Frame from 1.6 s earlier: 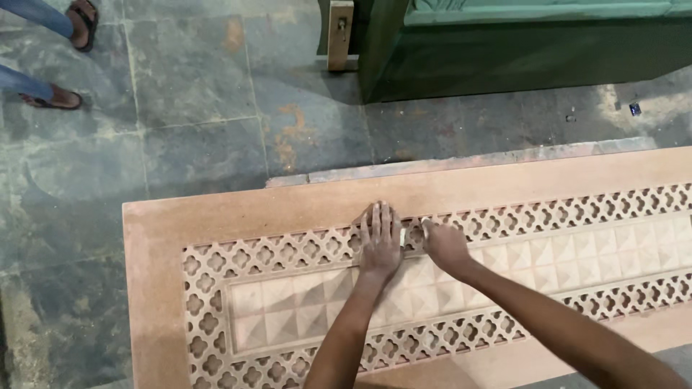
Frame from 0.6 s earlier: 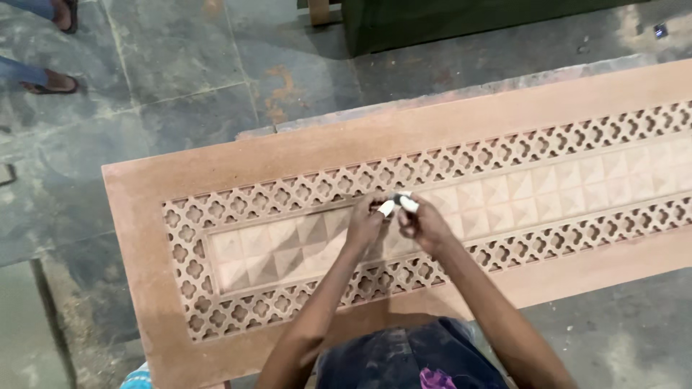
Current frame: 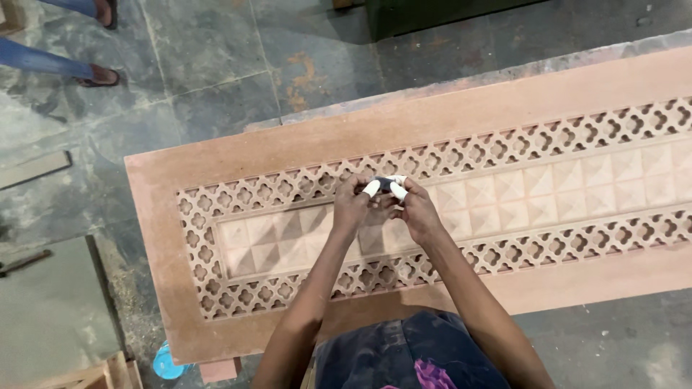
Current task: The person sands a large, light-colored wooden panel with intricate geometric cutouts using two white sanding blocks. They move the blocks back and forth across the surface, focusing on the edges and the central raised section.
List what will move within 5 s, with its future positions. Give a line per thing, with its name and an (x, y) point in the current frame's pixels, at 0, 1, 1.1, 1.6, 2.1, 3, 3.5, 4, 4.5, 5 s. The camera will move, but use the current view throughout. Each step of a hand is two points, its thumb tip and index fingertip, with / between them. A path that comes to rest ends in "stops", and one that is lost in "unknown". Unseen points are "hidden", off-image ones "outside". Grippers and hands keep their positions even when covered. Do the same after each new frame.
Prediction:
small dark folded sandpaper piece: (384, 184) (381, 186) (380, 186) (382, 186) (371, 162) hidden hidden hidden hidden hidden
left hand: (371, 191)/(375, 182) (373, 191)/(379, 185) (374, 191)/(380, 183) (372, 191)/(379, 185) (378, 160)/(376, 154) (377, 159)/(374, 157) (381, 165)/(378, 160) (377, 159)/(378, 163) (372, 162)/(375, 157) (374, 162)/(376, 157)
right hand: (395, 189)/(388, 183) (394, 183)/(385, 180) (391, 185)/(382, 181) (392, 184)/(387, 182) (424, 153)/(426, 149) (415, 165)/(430, 156) (411, 172)/(430, 158) stops

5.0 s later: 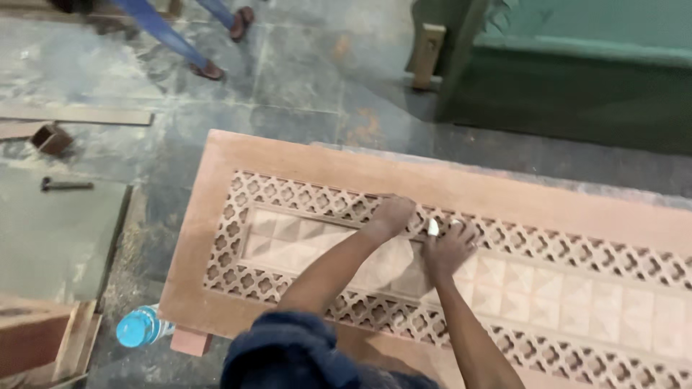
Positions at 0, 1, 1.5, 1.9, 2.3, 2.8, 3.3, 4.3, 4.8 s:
left hand: (404, 211)/(408, 208) (408, 212)/(409, 208) (418, 218)/(412, 215) (411, 212)/(411, 209) (409, 214)/(409, 212) (411, 210)/(412, 207) (411, 209)/(409, 205) (386, 209)/(388, 206) (387, 206)/(388, 203)

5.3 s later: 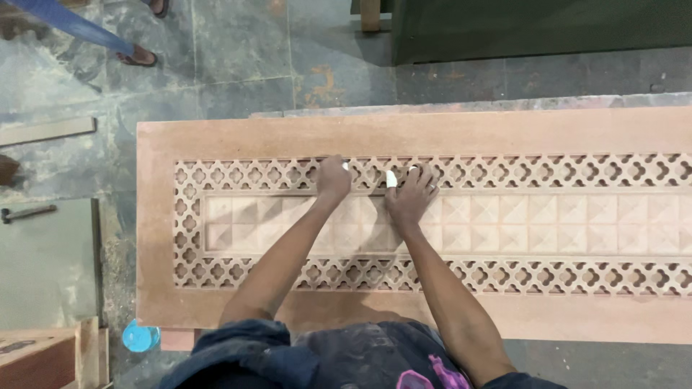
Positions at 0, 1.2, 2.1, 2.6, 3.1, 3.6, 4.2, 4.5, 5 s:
left hand: (342, 166)/(342, 164) (325, 164)/(323, 161) (329, 169)/(330, 164) (331, 168)/(334, 164) (296, 164)/(297, 161) (311, 165)/(311, 162) (307, 169)/(307, 164) (305, 169)/(309, 164) (297, 156)/(299, 156)
right hand: (391, 185)/(410, 170) (394, 184)/(410, 174) (335, 160)/(342, 142) (334, 155)/(343, 141) (336, 157)/(340, 141) (330, 154)/(336, 142) (331, 162)/(337, 144) (331, 160)/(338, 143) (325, 154)/(334, 140)

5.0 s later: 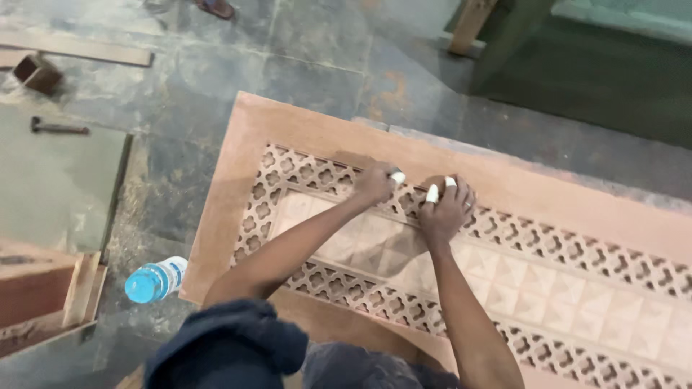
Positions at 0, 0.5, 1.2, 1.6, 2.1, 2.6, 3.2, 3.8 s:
left hand: (392, 175)/(392, 175) (374, 185)/(377, 180) (383, 189)/(383, 184) (380, 188)/(380, 187) (378, 189)/(380, 185) (381, 188)/(388, 189) (352, 182)/(356, 173) (356, 180)/(356, 172)

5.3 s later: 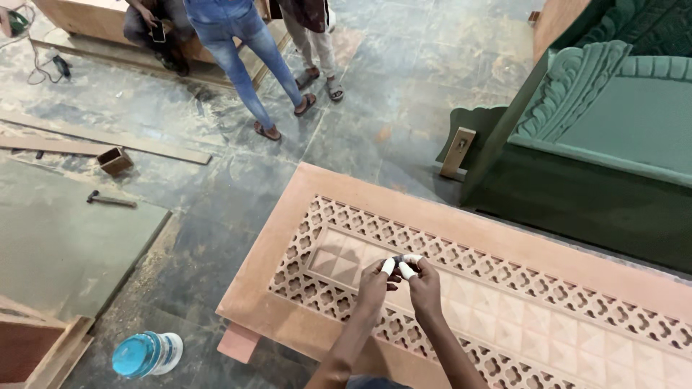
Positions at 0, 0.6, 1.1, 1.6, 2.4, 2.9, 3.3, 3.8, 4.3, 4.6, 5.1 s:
small dark folded sandpaper piece: (398, 260) (409, 292) (412, 298) (421, 303) (429, 301) (431, 306) (428, 306) (448, 315) (477, 338) (491, 349) (517, 362)
left hand: (389, 262)/(398, 262) (401, 287)/(408, 286) (404, 303)/(411, 299) (410, 305)/(419, 303) (421, 308)/(426, 298) (420, 309)/(427, 301) (419, 310)/(427, 302) (437, 316)/(440, 310) (464, 340)/(470, 330) (480, 350)/(485, 344) (501, 353)/(502, 354)
right hand: (404, 266)/(401, 260) (416, 292)/(411, 292) (424, 304)/(419, 304) (432, 305)/(427, 304) (437, 301)/(432, 302) (439, 308)/(432, 304) (437, 309)/(431, 307) (449, 321)/(444, 318) (489, 346)/(477, 338) (515, 355)/(498, 352) (514, 370)/(506, 361)

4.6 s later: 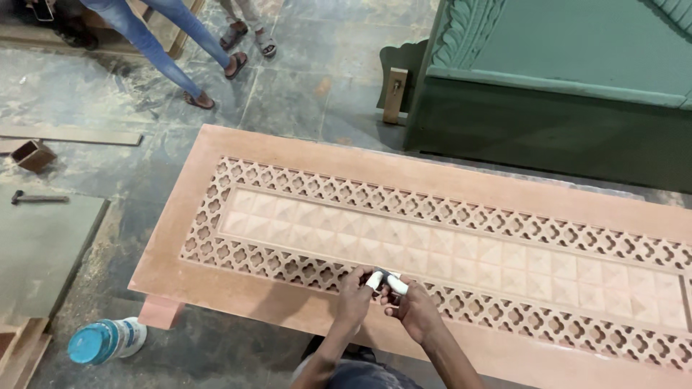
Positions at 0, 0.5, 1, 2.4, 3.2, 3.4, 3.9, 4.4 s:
small dark folded sandpaper piece: (385, 277) (410, 285) (411, 236) (388, 199) (393, 198) (395, 199) (403, 200) (411, 201)
left hand: (375, 280)/(380, 274) (397, 279)/(398, 280) (373, 223)/(373, 203) (378, 203)/(371, 185) (376, 195)/(372, 182) (377, 196)/(373, 184) (381, 203)/(378, 187) (397, 203)/(394, 192)
right hand: (405, 279)/(391, 279) (405, 291)/(400, 285) (411, 241)/(408, 243) (389, 206)/(395, 200) (396, 198)/(398, 194) (404, 211)/(396, 200) (425, 187)/(416, 190) (414, 198)/(415, 200)

